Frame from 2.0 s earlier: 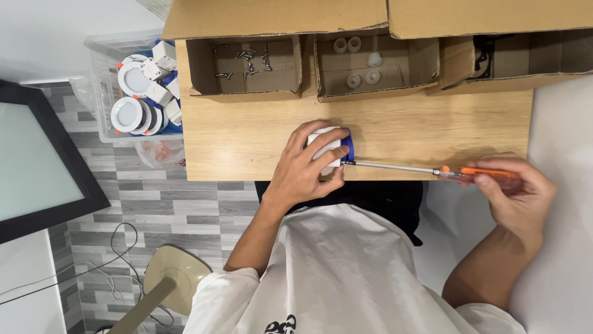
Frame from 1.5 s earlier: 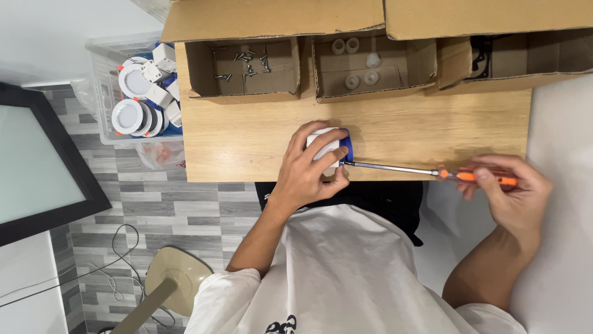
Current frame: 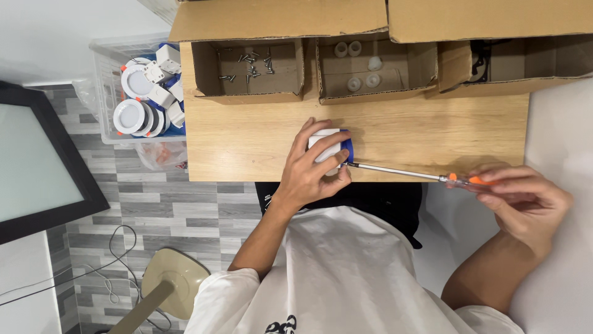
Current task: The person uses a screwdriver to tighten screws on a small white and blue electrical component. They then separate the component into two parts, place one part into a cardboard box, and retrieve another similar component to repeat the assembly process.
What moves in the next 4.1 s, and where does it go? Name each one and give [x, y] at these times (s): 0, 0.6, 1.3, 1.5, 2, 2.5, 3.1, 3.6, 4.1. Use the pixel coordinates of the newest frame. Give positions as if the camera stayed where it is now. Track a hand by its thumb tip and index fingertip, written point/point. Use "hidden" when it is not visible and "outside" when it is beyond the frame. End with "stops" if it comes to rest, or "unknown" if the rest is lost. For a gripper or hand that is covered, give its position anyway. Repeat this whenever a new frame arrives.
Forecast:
orange-handled screwdriver: [445, 179] [465, 179] [426, 135] [421, 131] stops
white plastic socket housing: [324, 149] [325, 147] [328, 148] [331, 149] [334, 150] [308, 136] stops
blue and black socket with hinged lid: [347, 149] [346, 147] [351, 147] [352, 147] [355, 150] [366, 152] [361, 186] [355, 187] [326, 187]
black rubber gasket: hidden hidden [345, 148] [346, 148] [349, 149] [363, 153] [356, 189] [362, 190] [456, 149]
left hand: [340, 161]/[345, 156] [348, 164]/[344, 165] [346, 160]/[334, 131] [361, 176]/[349, 128] [349, 161]/[348, 134] [324, 143]/[320, 120] [336, 183]/[351, 162] [346, 188]/[357, 167] [314, 196]/[323, 165]
right hand: [479, 196]/[495, 188] [508, 198]/[533, 201] [450, 148]/[463, 142] [440, 145]/[451, 138] [350, 181]/[352, 129] [358, 170]/[366, 127] [358, 206]/[371, 174] [372, 187]/[368, 187] [501, 153]/[485, 164]

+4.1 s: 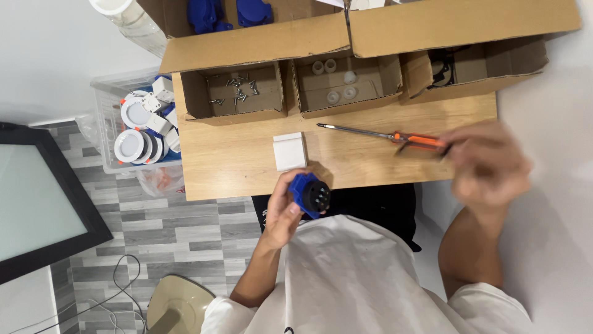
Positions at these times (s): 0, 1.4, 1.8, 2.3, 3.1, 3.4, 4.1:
orange-handled screwdriver: [392, 137] [394, 172] [377, 187] [374, 187] stops
blue and black socket with hinged lid: [310, 195] [340, 160] stops
left hand: [299, 205]/[307, 175] [360, 175]/[346, 140] [354, 164]/[345, 138] stops
right hand: [462, 148]/[453, 160] [395, 176]/[385, 160] [384, 197]/[371, 182] [379, 199]/[366, 181] [375, 196]/[365, 183] [370, 194]/[360, 182] [369, 194]/[360, 181]

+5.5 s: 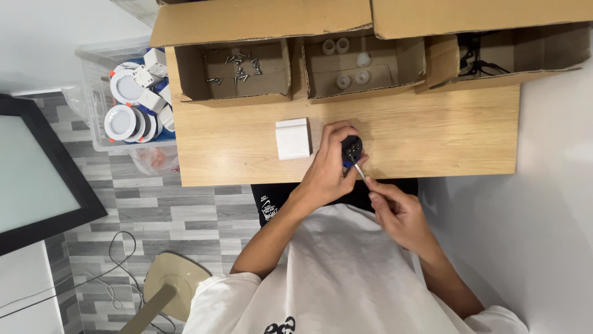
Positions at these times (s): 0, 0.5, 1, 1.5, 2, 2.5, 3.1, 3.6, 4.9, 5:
orange-handled screwdriver: [373, 187] [418, 171] [423, 141] [412, 136] [416, 139] stops
blue and black socket with hinged lid: [351, 151] [343, 143] [345, 144] [346, 161] [345, 154] [342, 158] [348, 165] [344, 165] [349, 155] [350, 155]
left hand: [364, 156]/[355, 131] [347, 159]/[347, 122] [358, 161]/[353, 120] [364, 186]/[354, 142] [332, 141]/[366, 127] [323, 146]/[352, 146] [325, 149]/[356, 158] [324, 148]/[349, 154] [336, 145]/[363, 145] [335, 144]/[362, 149]
right hand: [373, 197]/[364, 181] [418, 176]/[410, 160] [415, 137]/[400, 130] [399, 134]/[390, 127] [345, 172]/[355, 142] [336, 172]/[348, 142] [352, 187]/[353, 153] [339, 182]/[350, 146] [380, 157]/[362, 135] [389, 142]/[367, 137]

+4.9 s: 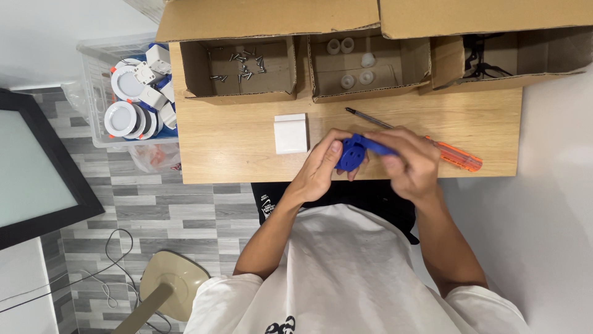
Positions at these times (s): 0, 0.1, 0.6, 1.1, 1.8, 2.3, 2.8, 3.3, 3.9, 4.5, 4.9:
blue and black socket with hinged lid: [352, 154] [353, 155] [351, 152] [353, 151] [356, 153] [357, 149] [360, 145] stops
left hand: [340, 144]/[366, 145] [338, 143]/[366, 148] [337, 141]/[354, 133] [339, 142]/[364, 141] [342, 145]/[359, 134] [352, 148]/[363, 126] [373, 165]/[355, 120] [365, 163]/[353, 123] [362, 159]/[350, 117] [373, 165]/[353, 115] [370, 161]/[361, 132]
right hand: [384, 156]/[366, 134] [393, 142]/[371, 137] [343, 167]/[360, 138] [383, 163]/[370, 136] [350, 172]/[363, 131] [347, 165]/[366, 128] [372, 144]/[374, 129] [379, 161]/[382, 132] [378, 147]/[385, 134] [379, 142]/[382, 130] [379, 149]/[380, 118]

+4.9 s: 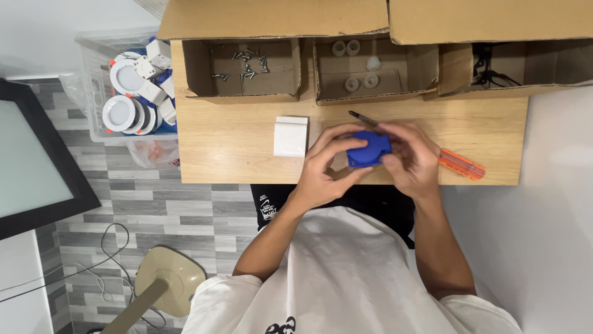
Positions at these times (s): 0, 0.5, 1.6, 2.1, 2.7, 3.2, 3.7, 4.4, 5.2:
white plastic socket housing: [291, 136] [291, 136] [291, 136] [290, 136] [331, 137] [335, 140] [342, 144] [336, 146] [331, 145]
left hand: [374, 167]/[366, 138] [371, 170]/[358, 128] unknown
right hand: [383, 155]/[385, 123] [375, 166]/[388, 145] [388, 164]/[366, 146] [375, 162]/[360, 145] [334, 162]/[346, 113] [336, 170]/[344, 132] [338, 173]/[363, 120] [355, 179]/[355, 120] [330, 175]/[345, 136]

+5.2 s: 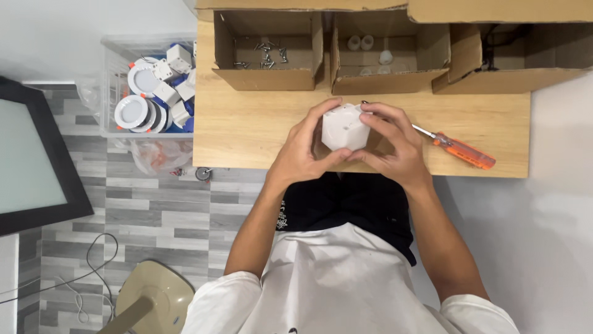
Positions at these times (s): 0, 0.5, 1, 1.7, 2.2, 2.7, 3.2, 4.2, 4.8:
white plastic socket housing: [346, 128] [348, 129] [351, 132] [354, 130] [357, 128] [358, 132] [353, 129] [356, 125] [350, 127]
left hand: [351, 154]/[337, 97] [357, 157]/[346, 109] [348, 149]/[344, 103] [353, 155]/[344, 100] [357, 159]/[347, 102] [355, 158]/[354, 118] [353, 154]/[344, 101] stops
right hand: [345, 153]/[362, 111] [346, 156]/[368, 98] [353, 163]/[368, 107] [351, 157]/[364, 115] [361, 146]/[372, 105] [372, 146]/[373, 96] [358, 158]/[370, 113] [358, 149]/[383, 97] [349, 163]/[370, 116]

